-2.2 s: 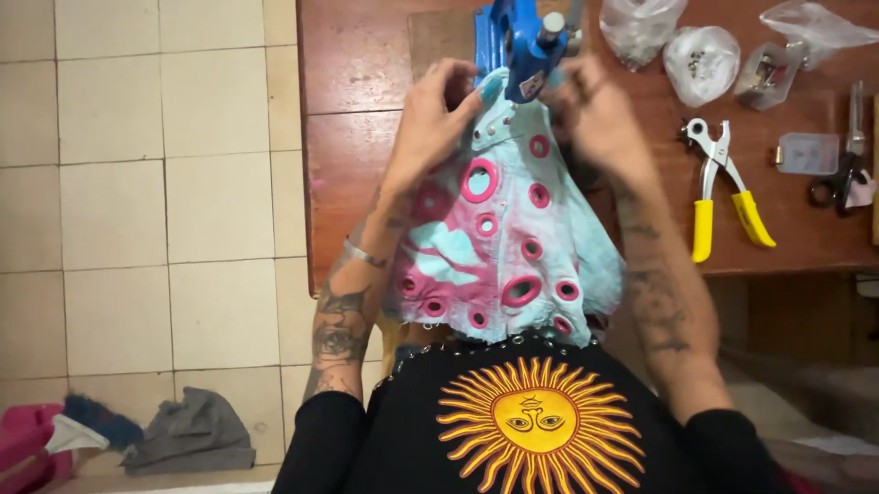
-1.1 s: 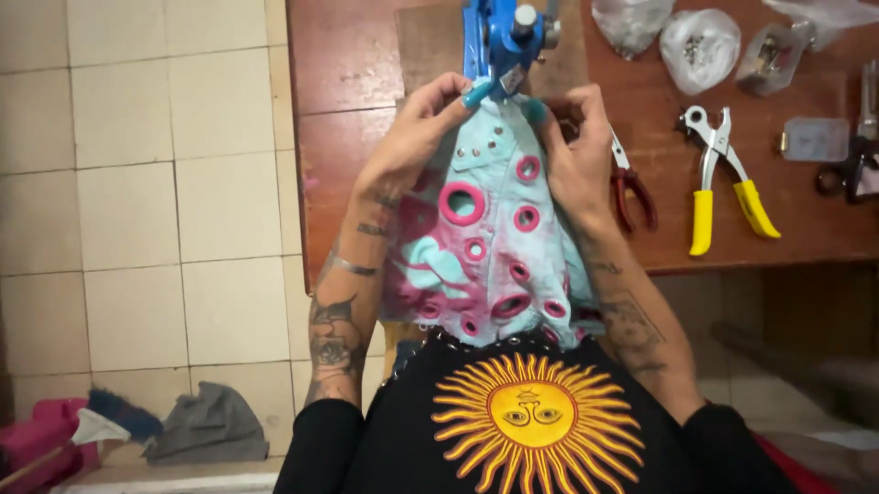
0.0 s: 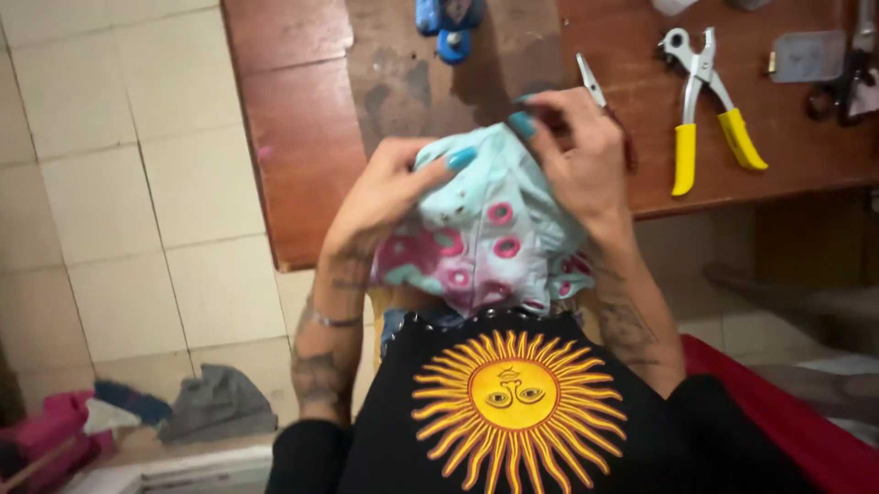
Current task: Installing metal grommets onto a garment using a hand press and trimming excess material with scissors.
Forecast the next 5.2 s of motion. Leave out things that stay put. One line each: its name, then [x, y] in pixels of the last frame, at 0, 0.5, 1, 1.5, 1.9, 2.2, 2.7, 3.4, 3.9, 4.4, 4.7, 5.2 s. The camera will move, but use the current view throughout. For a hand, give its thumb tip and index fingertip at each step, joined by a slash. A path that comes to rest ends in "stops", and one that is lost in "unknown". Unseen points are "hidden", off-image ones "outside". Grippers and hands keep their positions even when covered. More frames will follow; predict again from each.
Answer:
light blue and pink grommeted shorts: [481, 226] [502, 216] [479, 225] [479, 225] [479, 225] [479, 225] [479, 225] [479, 225] [479, 225] [466, 232] [455, 257] [428, 269]
red-handled needle-nose pliers: [602, 102] [602, 102] [602, 102] [602, 102] [602, 102] [602, 102] [603, 120] [539, 237] [539, 236] [620, 182] [575, 108] [522, 151]
small silver rivet: hidden hidden hidden hidden hidden hidden hidden [472, 179] [476, 187] [545, 140] [486, 132] hidden
left hand: [462, 171]/[461, 173] [435, 167]/[436, 183] [348, 182]/[358, 173] [426, 166]/[427, 136] [496, 190]/[495, 172] [473, 158]/[470, 147] [445, 165]/[439, 132] [453, 180]/[466, 139] [466, 189]/[481, 148] [434, 156]/[434, 152] [447, 182]/[456, 177] [450, 167]/[445, 179]
right hand: [535, 118]/[539, 105] [637, 41]/[670, 38] outside [521, 100]/[532, 93] [507, 179]/[498, 183] [531, 154]/[535, 136] [587, 145]/[619, 152] [534, 265]/[513, 261] [525, 260]/[545, 287] [609, 192]/[650, 213] [582, 118]/[620, 101] [538, 160]/[552, 121]

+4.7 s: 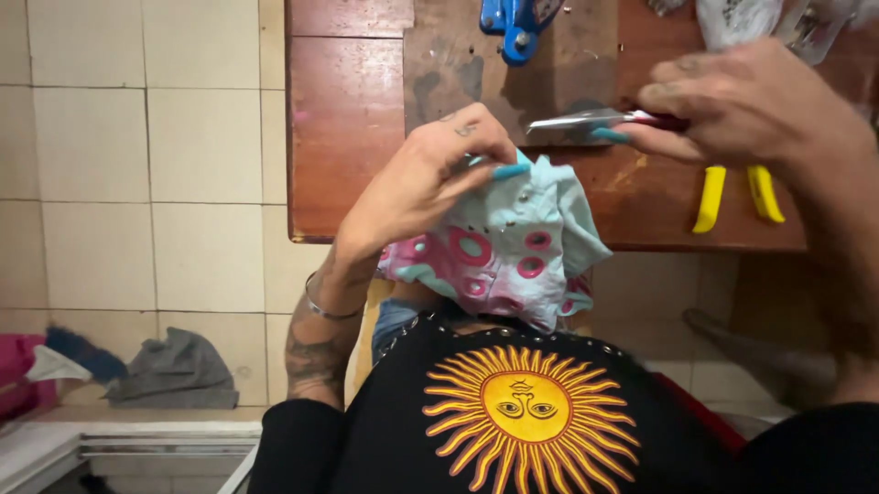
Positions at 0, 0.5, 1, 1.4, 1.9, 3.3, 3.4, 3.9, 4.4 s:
light blue and pink grommeted shorts: [497, 240] [469, 247] [474, 248] [475, 249] [491, 245] [496, 250] [495, 250] [500, 245] [503, 251]
red-handled needle-nose pliers: [625, 119] [577, 149] [608, 156] [613, 159] [605, 190] [622, 162] [630, 157] [635, 130] [656, 126]
left hand: [498, 166]/[509, 162] [508, 150]/[498, 162] [539, 151]/[523, 162] [550, 161]/[525, 169] [523, 208]/[528, 173] [531, 202]/[533, 190] [527, 200]/[527, 190] [524, 199]/[529, 192] [533, 196]/[536, 187]
right hand: [629, 130]/[668, 120] [585, 162]/[606, 126] [604, 172]/[639, 145] [604, 183]/[641, 162] [592, 180]/[639, 193] [622, 197]/[656, 158] [632, 185]/[673, 148] [625, 136]/[662, 140] [545, 190]/[540, 188]

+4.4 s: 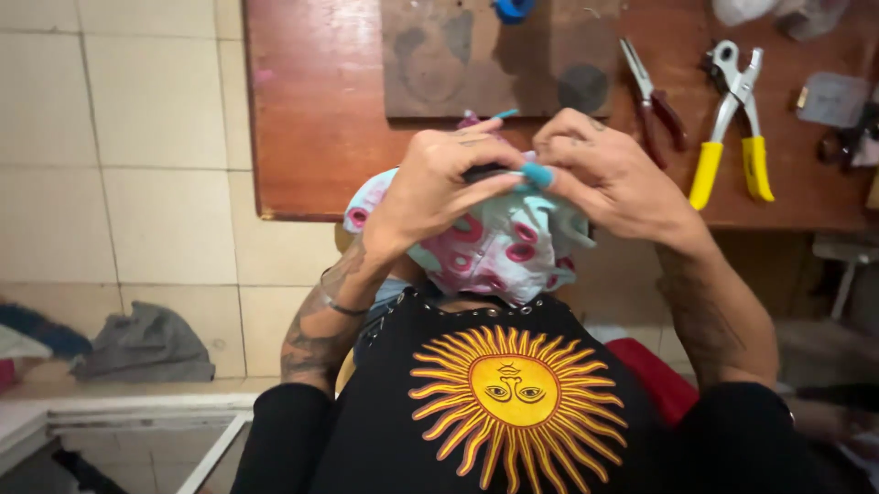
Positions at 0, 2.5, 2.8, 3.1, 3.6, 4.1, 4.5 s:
light blue and pink grommeted shorts: [492, 240] [521, 219] [520, 221] [508, 221] stops
left hand: [526, 179]/[529, 170] [523, 172]/[530, 155] [526, 170]/[532, 158] [526, 171]/[532, 156] [534, 196]/[558, 185] [529, 197]/[562, 189] [530, 198]/[563, 190]

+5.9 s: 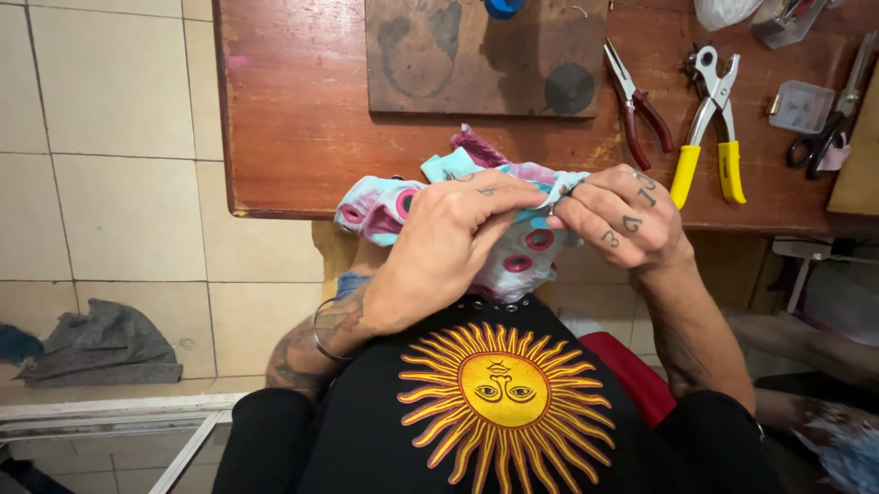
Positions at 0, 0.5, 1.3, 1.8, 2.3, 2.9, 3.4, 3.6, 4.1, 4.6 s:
light blue and pink grommeted shorts: [497, 226] [495, 235] [488, 228] [495, 229] [493, 262] [514, 321] [504, 285] [498, 270] [488, 214] [491, 153]
left hand: [514, 207]/[548, 202] [509, 207]/[545, 205] [517, 209]/[548, 210] [512, 226]/[538, 221] [496, 231]/[531, 208] [524, 268]/[539, 257] [496, 223]/[487, 224] [500, 162]/[494, 166] [511, 99]/[505, 94] outside
right hand: [553, 216]/[563, 208] [562, 215]/[571, 209] [553, 211]/[549, 214] [549, 216]/[543, 217] [566, 243]/[553, 230] [590, 277]/[586, 259] [576, 226]/[580, 211] [571, 202]/[572, 195] [548, 131]/[555, 94] [546, 12]/[545, 30]

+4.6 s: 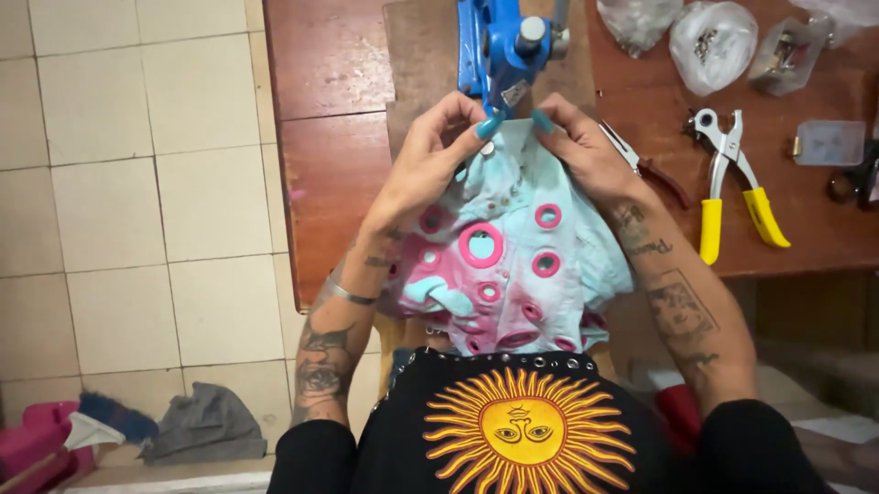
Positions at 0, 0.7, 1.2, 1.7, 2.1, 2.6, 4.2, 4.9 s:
light blue and pink grommeted shorts: [505, 244] [496, 222] [497, 225] [489, 238] [480, 242] [476, 244] [496, 240] [497, 241]
metal lever of the blue hand press: [562, 11] [562, 11] [562, 11] hidden hidden hidden [546, 42] [515, 185]
left hand: [492, 126]/[483, 131] [477, 63]/[470, 71] [458, 109]/[451, 63] [478, 120]/[489, 88] [464, 115]/[454, 76] [462, 93]/[460, 108] [497, 121]/[500, 95] [501, 116]/[504, 88]
right hand: [536, 123]/[539, 133] [521, 77]/[521, 91] [522, 82]/[520, 95] [513, 75]/[536, 76] [508, 126]/[536, 93] [517, 92]/[537, 117] [781, 119]/[758, 168] [627, 305]/[635, 340]

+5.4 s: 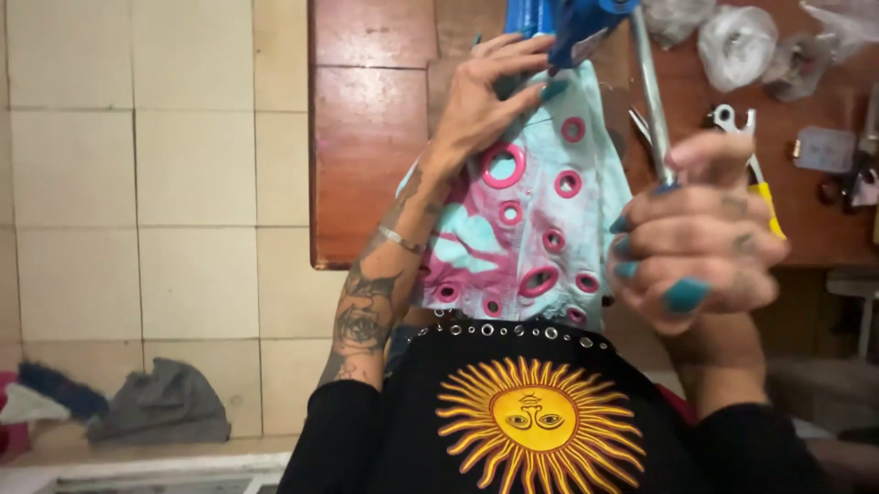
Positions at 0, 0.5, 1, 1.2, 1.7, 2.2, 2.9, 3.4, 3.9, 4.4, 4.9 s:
light blue and pink grommeted shorts: [522, 213] [546, 212] [533, 216] [530, 213] [527, 223] [542, 238] [575, 303] [639, 387] [652, 407] [564, 299] [573, 275]
red-handled needle-nose pliers: [643, 130] [643, 130] [643, 130] [643, 130] [643, 130] [643, 130] [643, 130] [643, 130] [643, 130] [643, 130] [660, 163]
metal lever of the blue hand press: [651, 93] outside outside outside outside hidden hidden hidden hidden hidden hidden
left hand: [546, 91]/[552, 67] [535, 95]/[529, 32] [521, 76]/[513, 84] [528, 75]/[524, 59] [523, 106]/[528, 90] [557, 130]/[549, 135] [590, 255]/[609, 239] [724, 390]/[709, 344] [662, 416]/[679, 358] [529, 237]/[527, 230] [586, 135]/[590, 123]
right hand: [733, 155]/[762, 209] outside [580, 73]/[578, 106] [587, 66]/[564, 90] [588, 105]/[579, 129] [604, 138]/[608, 167] [671, 272]/[649, 255] [751, 384]/[714, 367] [676, 307]/[663, 301] [573, 203]/[577, 188] [640, 168]/[692, 167]

